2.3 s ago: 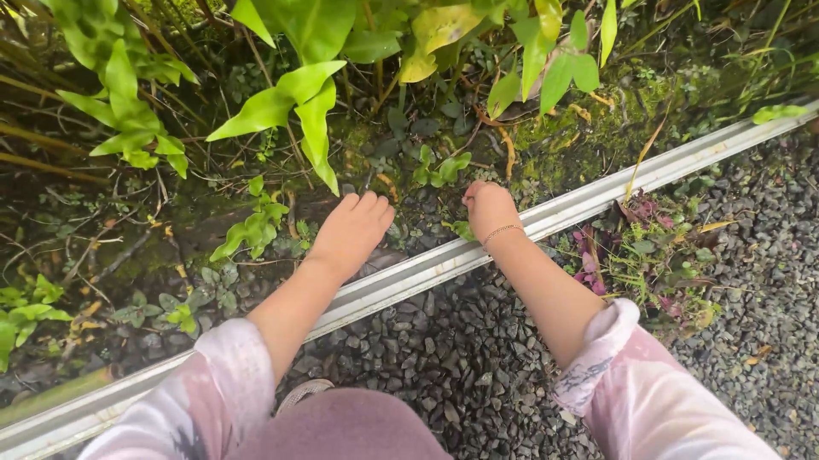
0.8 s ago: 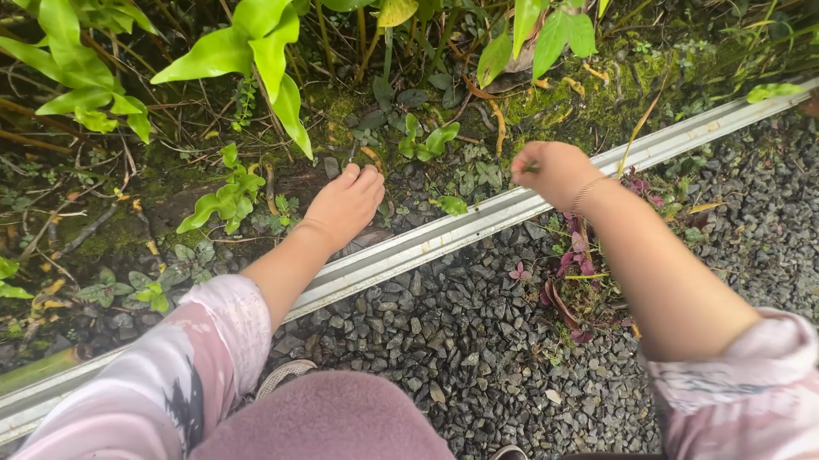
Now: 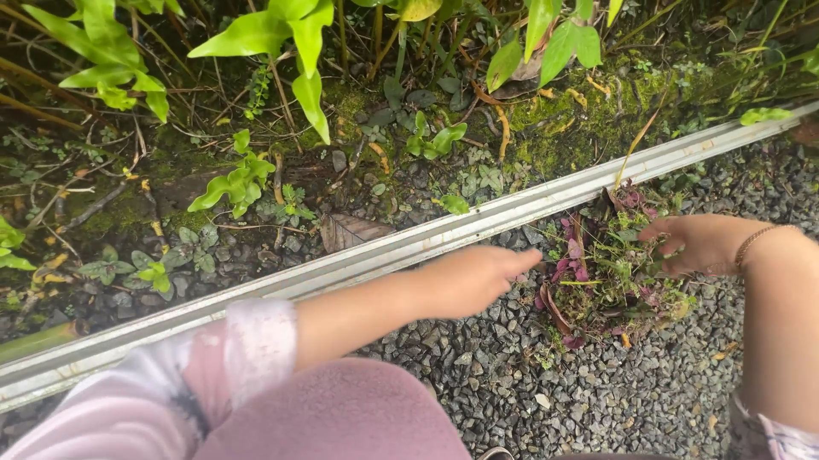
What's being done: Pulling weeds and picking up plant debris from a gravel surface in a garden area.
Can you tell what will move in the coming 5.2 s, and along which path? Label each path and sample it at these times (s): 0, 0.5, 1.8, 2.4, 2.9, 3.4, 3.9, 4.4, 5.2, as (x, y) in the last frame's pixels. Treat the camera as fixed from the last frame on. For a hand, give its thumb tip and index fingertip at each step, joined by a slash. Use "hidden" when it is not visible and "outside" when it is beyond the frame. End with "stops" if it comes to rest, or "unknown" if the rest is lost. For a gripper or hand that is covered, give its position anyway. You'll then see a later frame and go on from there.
bright green leafy sprig: (453, 203) (447, 201) hidden (592, 277) stops
left hand: (501, 283)/(539, 257) (456, 356)/(486, 348) (426, 344)/(439, 352) (339, 223)/(369, 213) (265, 185)/(261, 142) (244, 218)/(300, 176) (276, 217)/(287, 207) (270, 227)/(286, 207) (204, 228)/(230, 213)
right hand: (669, 267)/(637, 239) (432, 208)/(445, 185) (466, 184)/(465, 190) (603, 218)/(614, 198) (576, 183)/(579, 173) (582, 197)/(583, 190) (577, 199)/(578, 191) (577, 204)/(575, 197) (580, 206)/(577, 197)

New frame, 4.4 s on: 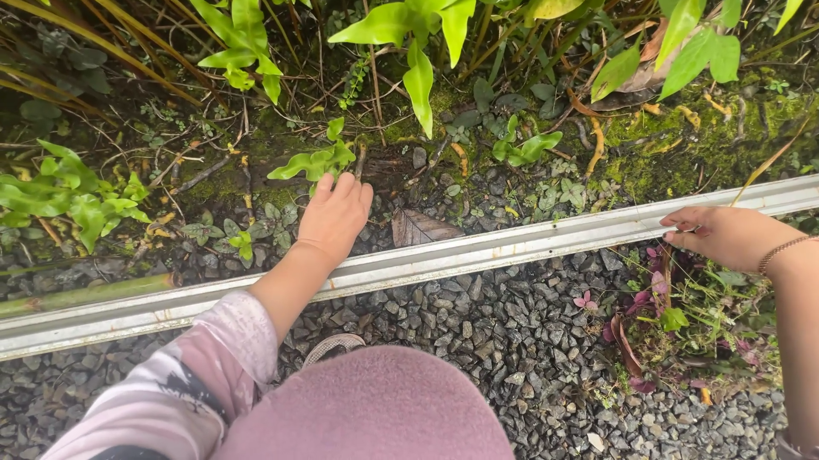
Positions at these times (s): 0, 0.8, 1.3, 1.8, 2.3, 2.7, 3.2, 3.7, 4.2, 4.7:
gray-green broadleaf weed: (279, 224) (279, 224) (279, 224) (286, 227) (293, 231) (296, 230) (325, 213) (454, 255) (465, 251) (467, 259)
left hand: (340, 216)/(358, 199) (284, 209)/(309, 198) (280, 231)/(269, 207) (258, 234)/(272, 230) (258, 234)/(272, 227) (260, 233)/(269, 231) (297, 212)/(292, 205) (396, 244)/(401, 234) (400, 244)/(402, 234) (389, 254)/(392, 236)
right hand: (667, 236)/(664, 227) (671, 238)/(667, 228) (661, 238)/(656, 227) (657, 238)/(650, 229) (659, 239)/(654, 230) (661, 241)/(656, 230) (601, 212)/(598, 199) (524, 204)/(526, 202) (502, 209)/(501, 207) (513, 208)/(502, 206)

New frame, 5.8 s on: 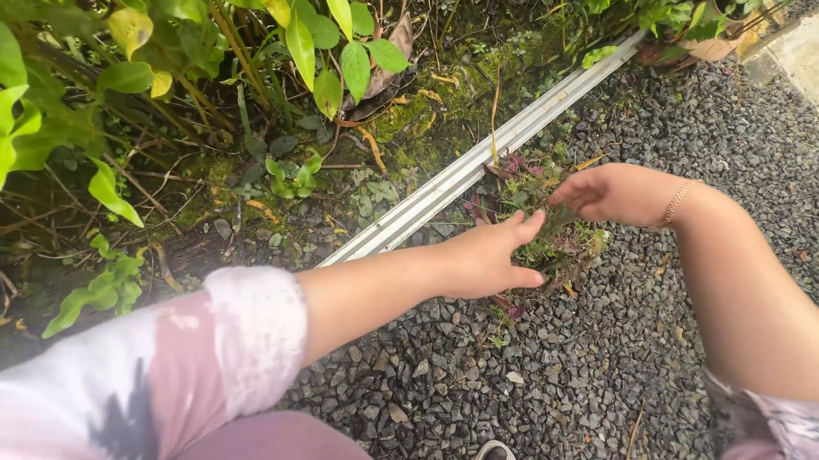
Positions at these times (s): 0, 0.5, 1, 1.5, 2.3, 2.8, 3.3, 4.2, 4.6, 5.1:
left hand: (534, 276)/(538, 209) (448, 282)/(449, 281) (414, 343)/(431, 319) (370, 358)/(385, 333) unknown
right hand: (580, 216)/(550, 208) (576, 198)/(580, 201) (445, 183)/(446, 176) (383, 197)/(389, 181) (392, 184)/(389, 178) (396, 186)/(391, 176) (402, 183)/(393, 180) (382, 187)/(390, 188) (389, 183)/(391, 196) (391, 186)/(391, 191)

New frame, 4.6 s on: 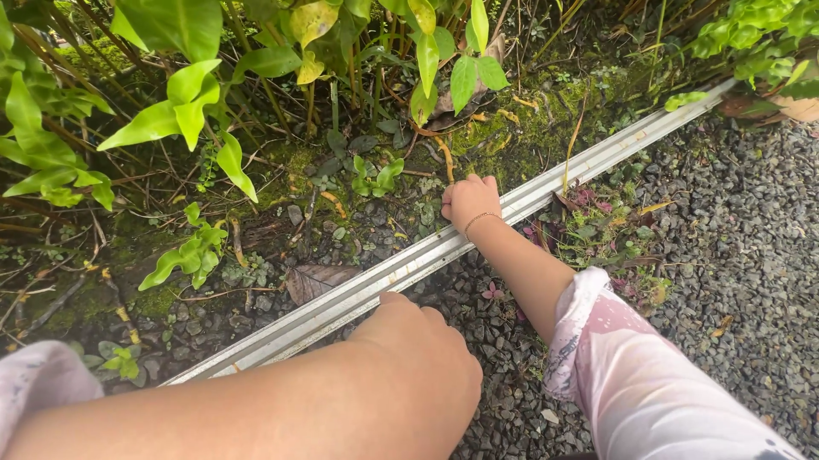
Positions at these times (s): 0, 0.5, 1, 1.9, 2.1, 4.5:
left hand: (441, 436)/(450, 376) outside unknown
right hand: (454, 203)/(456, 216) (454, 206)/(454, 211) (446, 205)/(451, 206) (538, 180)/(538, 173) (604, 182)/(604, 180) outside

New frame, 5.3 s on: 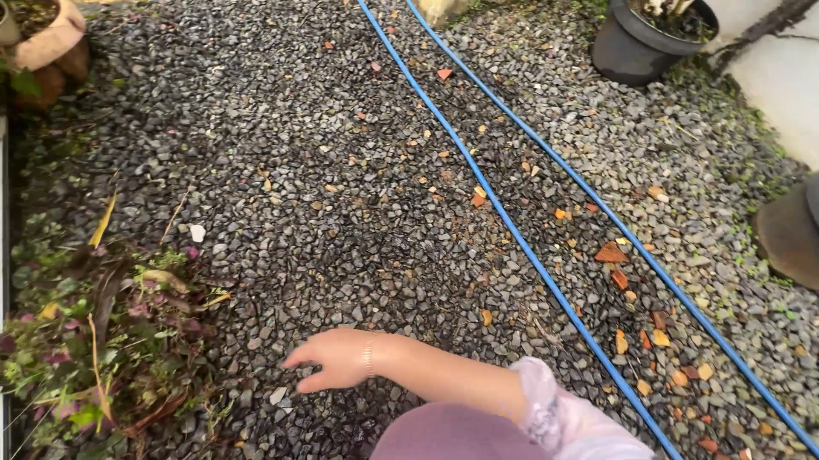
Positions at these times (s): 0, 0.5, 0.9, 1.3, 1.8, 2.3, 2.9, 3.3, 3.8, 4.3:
right hand: (297, 388)/(282, 367) (317, 366)/(308, 351) (349, 347)/(342, 330) (464, 378)/(466, 339) (591, 444)/(583, 408) outside outside outside outside outside

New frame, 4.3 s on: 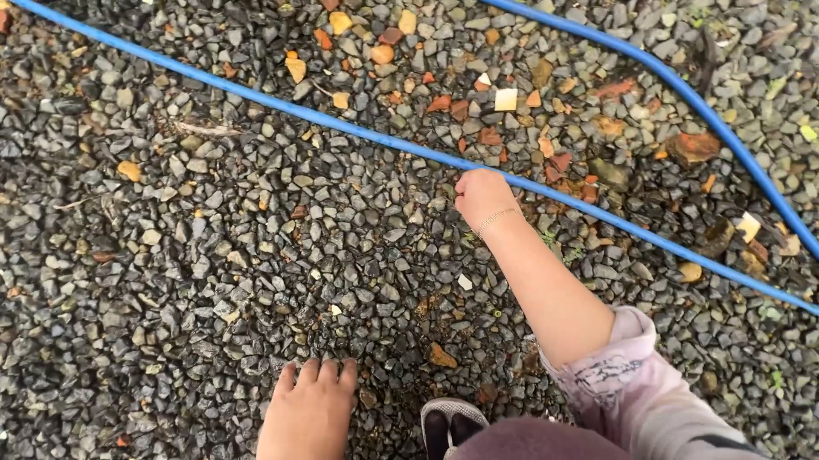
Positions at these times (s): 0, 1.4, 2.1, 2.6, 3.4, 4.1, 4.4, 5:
small weed clump with roots: hidden (463, 191) (346, 290) (361, 294) (390, 302) (367, 281) stops
tiny green weed sprigs: (549, 243) (549, 243) (549, 243) (549, 243) (549, 243) (544, 244) (569, 255) (521, 252)
left hand: (336, 400)/(351, 357) (337, 369)/(343, 329) (345, 334)/(352, 299) (358, 323)/(364, 292) (381, 320)/(376, 310) (364, 298)/(361, 290) (366, 295)/(364, 286) (363, 298)/(359, 292)
right hand: (467, 196)/(472, 200) (472, 191)/(476, 200) (470, 235)/(465, 225) (467, 245)/(466, 246) (438, 294)/(433, 270) (538, 244)/(537, 240) (558, 250)/(554, 247) (517, 251)/(516, 241)

